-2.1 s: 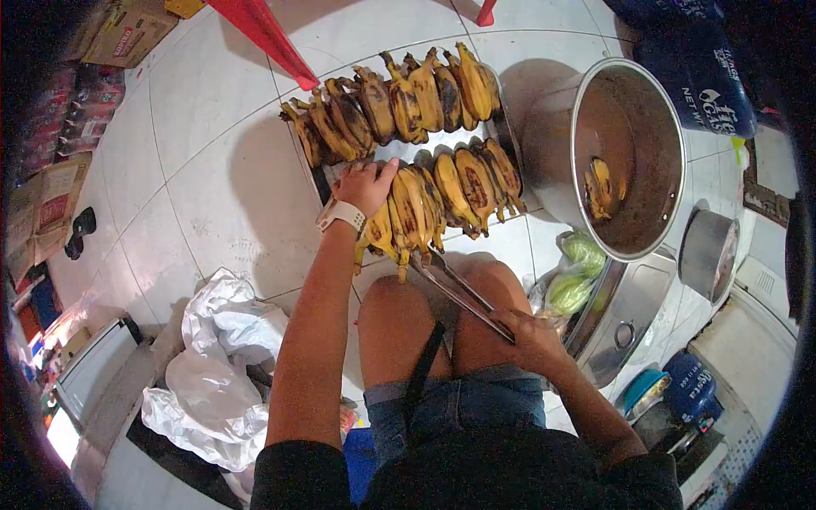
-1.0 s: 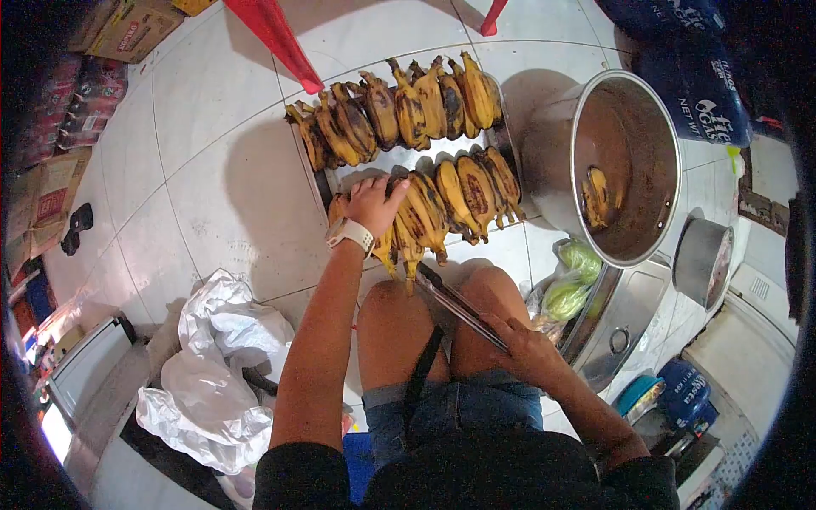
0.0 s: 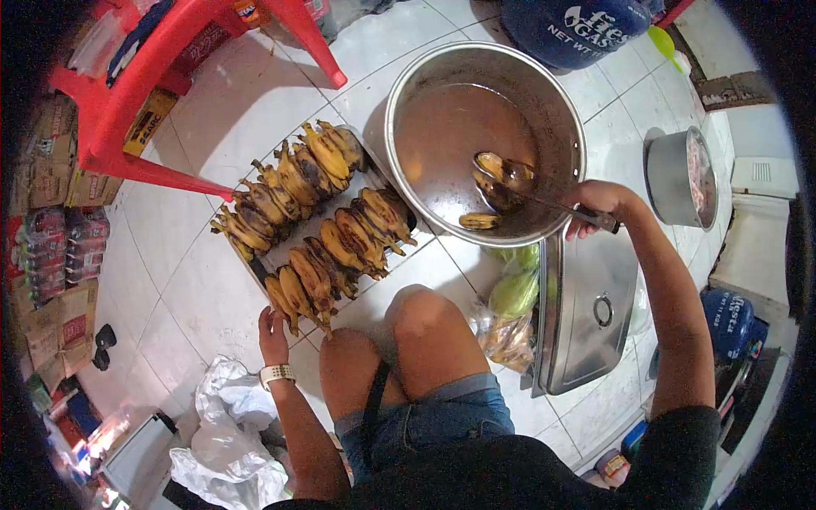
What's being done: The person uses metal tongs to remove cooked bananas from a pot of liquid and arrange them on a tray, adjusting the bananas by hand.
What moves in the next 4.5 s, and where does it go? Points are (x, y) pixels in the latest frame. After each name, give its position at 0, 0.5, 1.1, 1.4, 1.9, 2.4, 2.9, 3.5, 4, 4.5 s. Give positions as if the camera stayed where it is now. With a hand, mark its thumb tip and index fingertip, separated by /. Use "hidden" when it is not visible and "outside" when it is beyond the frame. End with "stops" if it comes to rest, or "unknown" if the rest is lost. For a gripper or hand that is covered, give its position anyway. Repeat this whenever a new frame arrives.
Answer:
metal tongs: (548, 198) (537, 196) (501, 191) (503, 204) (487, 225) (268, 323) (265, 311) (289, 321) (529, 184) (455, 182)
short cooked banana: (497, 170) (494, 168) (475, 144) (482, 127) (466, 108) (263, 246) (276, 258) stops
left hand: (276, 313)/(269, 307) (273, 313)/(270, 307) (271, 325)/(270, 318) (270, 327)/(269, 320) (284, 334)/(282, 326) (275, 332)/(277, 327) (257, 338)/(259, 330) (274, 334)/(274, 325) (280, 306)/(278, 300) (278, 312)/(275, 306)
right hand: (564, 201)/(562, 221) (555, 180)/(548, 196) (515, 193)/(508, 199) (526, 235)/(504, 228) (524, 269)/(506, 241) (283, 345)/(289, 321) (260, 320)/(274, 311) (306, 355)/(308, 341) (565, 243)/(569, 226) (490, 210)/(483, 185)

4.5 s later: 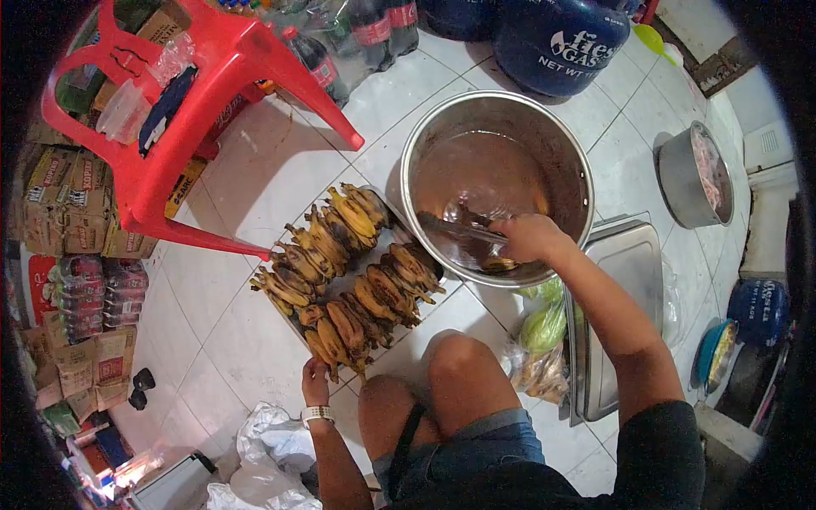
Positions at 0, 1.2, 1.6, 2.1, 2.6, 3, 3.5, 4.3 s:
metal tongs: (469, 232) (479, 250) (346, 340) (308, 335) (307, 343) (469, 254) (549, 224) (512, 231)
yellow cooked banana: (436, 223) (425, 189) (304, 297) (300, 306) (310, 306) (326, 292) (334, 291) (334, 291)
left hand: (318, 361)/(315, 356) (317, 369)/(316, 364) (316, 375)/(316, 369) (302, 378)/(304, 373) (295, 332)/(289, 324) (322, 311)/(316, 299) (312, 352)/(306, 343) (309, 354)/(306, 349)
right hand: (503, 254)/(495, 232) (502, 297)/(508, 270) (368, 368)/(375, 346) (303, 341)/(315, 340) (328, 377)/(341, 360) (510, 353)/(494, 289) (595, 236)/(583, 219) (546, 239)/(541, 220)

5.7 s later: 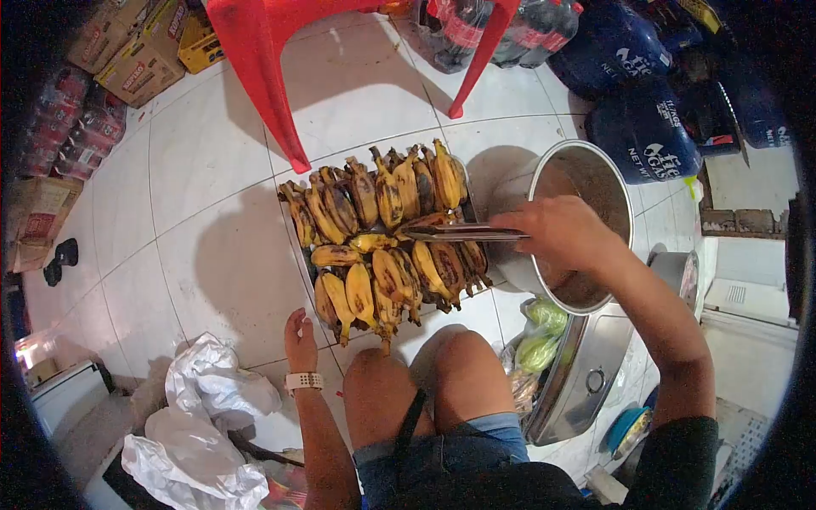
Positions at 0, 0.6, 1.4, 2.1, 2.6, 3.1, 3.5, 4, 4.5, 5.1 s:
metal tongs: (469, 232) (586, 270) (558, 271) (590, 261) (613, 254) (602, 246) (608, 245) (618, 265) (538, 300) (497, 271)
browned cooked banana: (427, 226) (430, 224) (417, 231) (417, 233) (407, 235) stops
long cooked banana: (579, 245) (579, 245) (579, 245) (579, 245) (579, 245) (574, 250) (584, 232) (596, 228) (488, 197) (445, 223)
left hand: (308, 319)/(302, 309) (412, 239)/(393, 234) (393, 247)/(390, 235) (423, 243)/(408, 244) (416, 226)/(416, 208) (401, 210)/(398, 193) (452, 271)/(443, 256) (414, 307)/(409, 288) (356, 360)/(346, 340) (324, 343)/(314, 325)
right hand: (527, 236)/(508, 221) (625, 321)/(622, 300) (608, 323)/(606, 298) (625, 318)/(625, 296) (633, 284)/(635, 266) (618, 268)/(617, 265) (622, 266)/(621, 263) (625, 303)/(630, 289) (554, 332)/(545, 307) (498, 280)/(495, 277)

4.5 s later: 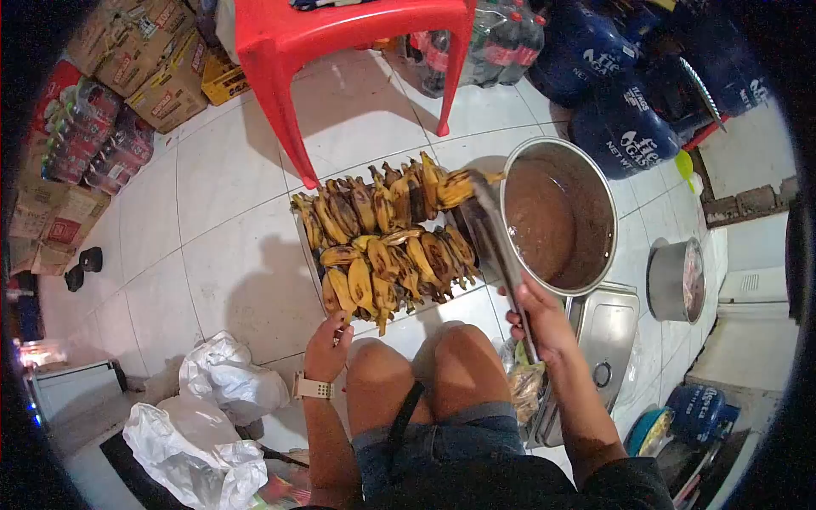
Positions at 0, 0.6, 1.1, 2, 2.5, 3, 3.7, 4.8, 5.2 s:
metal tongs: (505, 261) (465, 247) (455, 231) (484, 382) (502, 456) (536, 431) (510, 451) (528, 449) (518, 453)
long cooked banana: (462, 189) (429, 220) (435, 220) (442, 222) stops
left hand: (350, 329)/(343, 313) (324, 319)/(317, 305) (334, 328)/(329, 315) (394, 484)/(390, 475) outside/(453, 495) (466, 493)/(469, 484) (473, 494)/(483, 483) (498, 488)/(503, 480) (496, 490)/(504, 484)
right hand: (521, 286)/(515, 271) (473, 255)/(473, 255) (462, 246)/(461, 243) (519, 444)/(521, 425) (521, 494)/(523, 472) (515, 482)/(529, 462) (524, 477)/(533, 453) (517, 488)/(514, 468) (516, 495)/(512, 468)

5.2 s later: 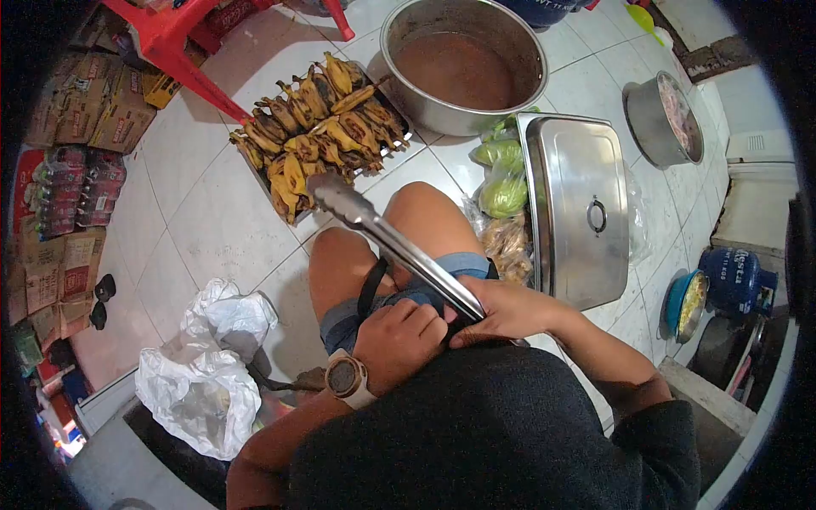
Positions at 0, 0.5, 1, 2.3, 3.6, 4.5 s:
metal tongs: (400, 249) (403, 242) (381, 255) (445, 97) (333, 132) (333, 132)
left hand: (434, 339)/(436, 325) (435, 335)/(436, 330) (433, 334)/(437, 325) (419, 316)/(414, 295) (426, 330)/(419, 314) (429, 338)/(433, 332)
right hand: (458, 344)/(448, 304) (449, 347)/(447, 303) (452, 345)/(437, 310) (446, 102)/(450, 93) (451, 334)/(444, 312) (452, 345)/(437, 326)

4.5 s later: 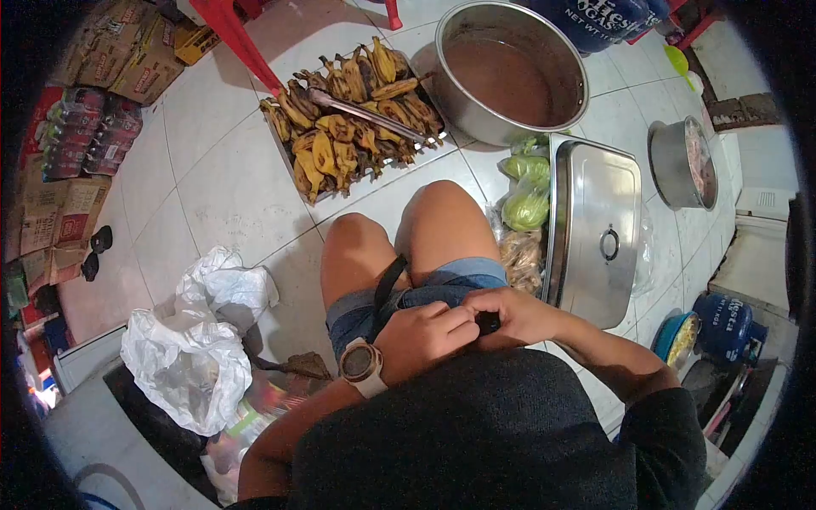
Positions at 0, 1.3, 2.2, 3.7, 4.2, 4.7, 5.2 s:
left hand: (459, 339)/(464, 333) (456, 340)/(464, 324) (470, 336)/(476, 318) (482, 320)/(489, 305) (486, 331)/(489, 318) (478, 340)/(482, 328) (475, 340)/(487, 327)
right hand: (479, 348)/(466, 327) (479, 349)/(474, 326) (501, 344)/(500, 328) (522, 352)/(532, 345) (510, 348)/(512, 336) (490, 351)/(486, 340) (496, 352)/(489, 334)

